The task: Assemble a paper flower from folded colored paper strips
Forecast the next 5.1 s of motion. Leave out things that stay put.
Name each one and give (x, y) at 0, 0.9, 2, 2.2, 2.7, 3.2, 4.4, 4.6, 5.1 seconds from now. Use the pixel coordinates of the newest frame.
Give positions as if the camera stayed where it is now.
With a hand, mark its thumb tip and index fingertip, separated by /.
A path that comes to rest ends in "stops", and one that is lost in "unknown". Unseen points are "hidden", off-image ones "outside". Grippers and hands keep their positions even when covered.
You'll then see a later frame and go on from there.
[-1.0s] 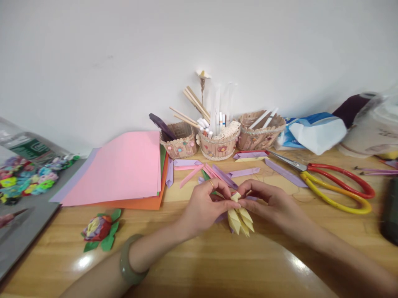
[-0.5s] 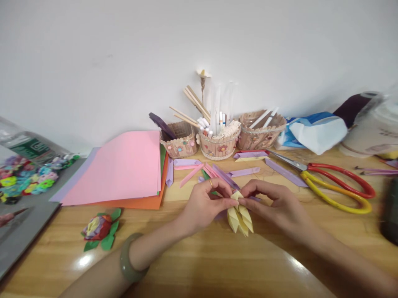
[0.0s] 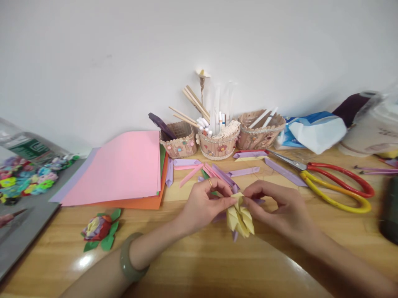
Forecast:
yellow and purple paper flower: (238, 214) (241, 210) (232, 195) (232, 199) (229, 199) (225, 188) (241, 199) stops
left hand: (238, 200)/(230, 198) (237, 197)/(235, 186) (227, 197)/(228, 197) (228, 198)/(236, 197) (223, 188)/(226, 187) (221, 176)/(215, 179) (234, 196)/(243, 186) (242, 213)/(244, 186) (240, 209)/(249, 186)
right hand: (243, 197)/(242, 202) (250, 198)/(243, 201) (239, 194)/(244, 202) (238, 195)/(244, 204) (237, 201)/(247, 208) (246, 193)/(248, 188) (243, 204)/(248, 201) (247, 201)/(246, 195) (246, 206)/(240, 189)

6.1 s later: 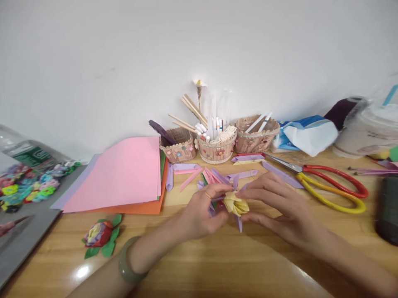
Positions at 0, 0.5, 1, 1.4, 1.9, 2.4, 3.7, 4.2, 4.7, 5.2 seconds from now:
yellow and purple paper flower: (234, 204) (235, 201) (236, 207) (238, 209) (237, 215) (236, 221) (229, 198) (228, 198) (225, 198) (223, 192)
left hand: (231, 214)/(234, 190) (224, 203)/(232, 196) (229, 201)/(233, 194) (232, 199)/(231, 196) (235, 204)/(229, 204) (237, 206)/(229, 199) (228, 192)/(226, 194) (223, 195)/(227, 197) (217, 191)/(220, 193) (218, 183)/(216, 186)
right hand: (242, 212)/(236, 197) (253, 195)/(246, 178) (242, 199)/(236, 196) (241, 201)/(239, 201) (236, 202)/(239, 205) (236, 204)/(239, 208) (248, 193)/(245, 193) (237, 196)/(246, 212) (236, 196)/(249, 213) (244, 193)/(255, 209)

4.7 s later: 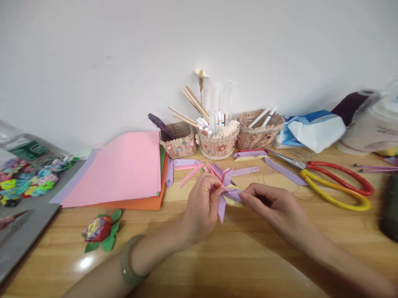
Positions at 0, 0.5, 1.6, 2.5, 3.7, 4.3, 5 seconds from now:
yellow and purple paper flower: (227, 195) (226, 188) (241, 211) (243, 215) (238, 209) (245, 217) (242, 225)
left hand: (219, 187)/(222, 190) (220, 179)/(218, 182) (237, 201)/(238, 193) (237, 212)/(241, 210) (230, 206)/(236, 212) (245, 210)/(235, 207) (243, 206)/(231, 202)
right hand: (239, 192)/(251, 210) (247, 189)/(258, 206) (244, 198)/(240, 192) (245, 210)/(248, 210) (245, 207)/(239, 202) (243, 206)/(253, 214) (238, 204)/(243, 204)

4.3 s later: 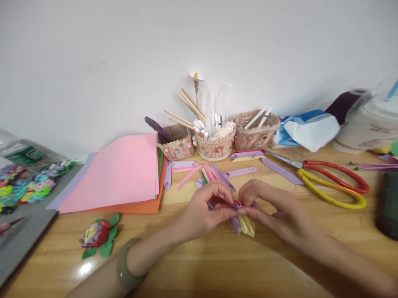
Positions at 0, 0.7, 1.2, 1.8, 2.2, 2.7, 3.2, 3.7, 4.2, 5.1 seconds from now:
yellow and purple paper flower: (242, 218) (239, 226) (236, 224) (239, 217) (238, 214) (230, 197) (227, 192) (224, 192) (223, 191) (234, 207)
left hand: (241, 211)/(232, 208) (240, 207)/(228, 203) (239, 206)/(228, 202) (235, 203)/(229, 203) (231, 197)/(231, 189) (227, 200)/(230, 202) (223, 191)/(220, 196) (217, 184)/(212, 189) (217, 182)/(211, 188) (231, 194)/(227, 190)
right hand: (240, 207)/(249, 215) (235, 205)/(240, 205) (234, 202)/(240, 209) (237, 199)/(237, 203) (242, 199)/(241, 205) (241, 197)/(242, 206) (235, 195)/(241, 208) (232, 198)/(243, 211) (239, 200)/(242, 211) (237, 198)/(229, 194)

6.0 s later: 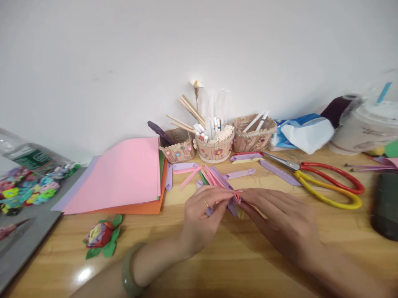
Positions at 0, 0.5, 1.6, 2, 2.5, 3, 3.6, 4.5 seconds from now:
yellow and purple paper flower: (234, 204) (235, 214) (242, 236) (233, 224) (233, 221) (231, 214) (230, 198) (229, 207)
left hand: (227, 201)/(238, 195) (231, 206)/(228, 207) (241, 208)/(231, 204) (231, 202)/(231, 202) (230, 201)/(228, 204) (224, 189)/(228, 191) (229, 199)/(230, 200) (218, 197)/(221, 200)
right hand: (243, 204)/(236, 201) (238, 205)/(239, 211) (235, 205)/(239, 216) (237, 203)/(237, 211) (234, 203)/(235, 211) (238, 201)/(236, 205) (249, 193)/(250, 199) (238, 197)/(247, 210)

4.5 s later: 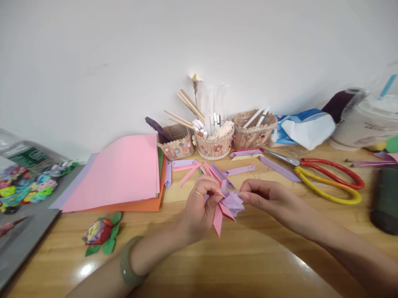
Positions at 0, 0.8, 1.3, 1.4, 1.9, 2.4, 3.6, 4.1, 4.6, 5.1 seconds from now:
yellow and purple paper flower: (229, 203) (234, 192) (230, 201) (232, 206) (240, 211) (228, 203) (229, 203) (229, 205) (241, 218) (238, 222)
left hand: (218, 193)/(221, 196) (219, 183)/(219, 188) (230, 190)/(224, 186) (234, 194)/(225, 188) (238, 206)/(232, 193) (229, 195)/(229, 187) (231, 197)/(226, 193) (232, 199)/(229, 199) (242, 205)/(229, 202) (239, 204)/(230, 198)
right hand: (238, 193)/(247, 206) (243, 179)/(237, 189) (240, 196)/(233, 198) (240, 196)/(234, 201) (240, 195)/(233, 190) (239, 193)/(229, 189) (241, 199)/(235, 194) (241, 200)/(235, 199) (237, 199)/(241, 205) (234, 201)/(238, 203)

